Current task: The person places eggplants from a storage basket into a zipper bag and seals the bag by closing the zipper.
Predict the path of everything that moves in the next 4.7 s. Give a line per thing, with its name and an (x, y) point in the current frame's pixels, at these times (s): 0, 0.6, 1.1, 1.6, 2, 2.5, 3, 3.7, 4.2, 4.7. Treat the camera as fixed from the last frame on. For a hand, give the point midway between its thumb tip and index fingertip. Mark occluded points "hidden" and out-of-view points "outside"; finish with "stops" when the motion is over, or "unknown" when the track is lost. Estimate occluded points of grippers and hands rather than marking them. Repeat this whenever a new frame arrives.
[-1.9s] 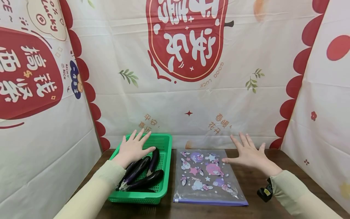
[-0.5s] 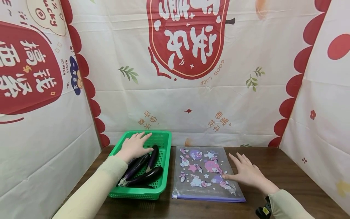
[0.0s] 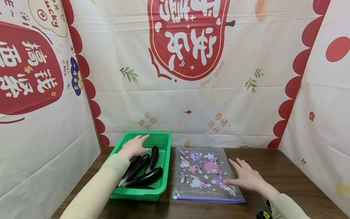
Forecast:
left hand: (156, 142) (159, 147) (163, 151) (163, 155) (164, 156) stops
right hand: (232, 170) (234, 178) (235, 181) (233, 186) (236, 187) (236, 193) (236, 196) (239, 197) stops

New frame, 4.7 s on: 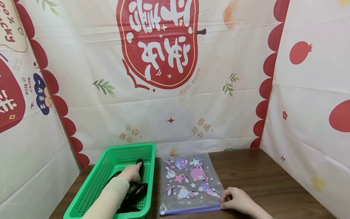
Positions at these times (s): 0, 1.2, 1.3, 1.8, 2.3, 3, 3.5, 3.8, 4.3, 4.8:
dark purple eggplant: (140, 170) (139, 170) (139, 169) (136, 168) (134, 169) (132, 169) stops
left hand: (146, 170) (146, 167) (146, 168) (143, 168) (141, 167) (140, 168) stops

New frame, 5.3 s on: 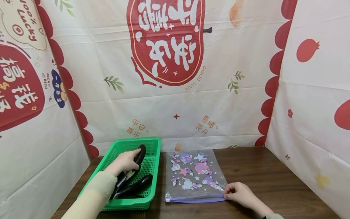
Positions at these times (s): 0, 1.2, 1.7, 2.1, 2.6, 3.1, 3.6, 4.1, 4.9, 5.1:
dark purple eggplant: (138, 159) (144, 159) (146, 158) (149, 158) (151, 157) (154, 159) (156, 160) (159, 161) (167, 163) (170, 164)
left hand: (145, 157) (150, 158) (152, 158) (156, 157) (159, 157) (161, 158) (163, 159) (167, 161) (175, 163) (177, 164)

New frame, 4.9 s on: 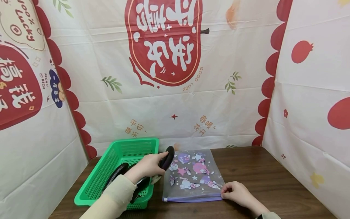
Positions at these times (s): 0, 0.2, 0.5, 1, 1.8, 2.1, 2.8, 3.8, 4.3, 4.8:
dark purple eggplant: (165, 162) (168, 163) (171, 165) (177, 171) (189, 185) (192, 188) (197, 193) (202, 201) (204, 205) (203, 205)
left hand: (172, 162) (175, 164) (178, 166) (185, 172) (196, 186) (199, 190) (204, 196) (209, 205) (211, 209) (211, 209)

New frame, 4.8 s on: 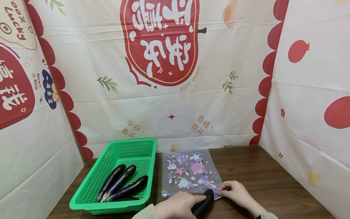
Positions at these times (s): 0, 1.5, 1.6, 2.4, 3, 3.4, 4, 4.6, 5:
dark purple eggplant: (201, 206) (202, 202) (202, 202) (205, 200) (208, 198) (210, 195) (211, 193) (212, 191) (212, 189)
left hand: (209, 210) (210, 205) (211, 205) (214, 203) (217, 200) (219, 199) (219, 198) (222, 192) (221, 194)

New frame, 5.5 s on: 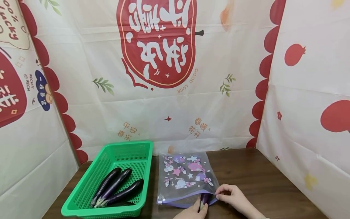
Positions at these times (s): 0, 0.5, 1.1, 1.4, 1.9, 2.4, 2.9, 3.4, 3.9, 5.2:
dark purple eggplant: (207, 189) (205, 186) (204, 180) (203, 177) stops

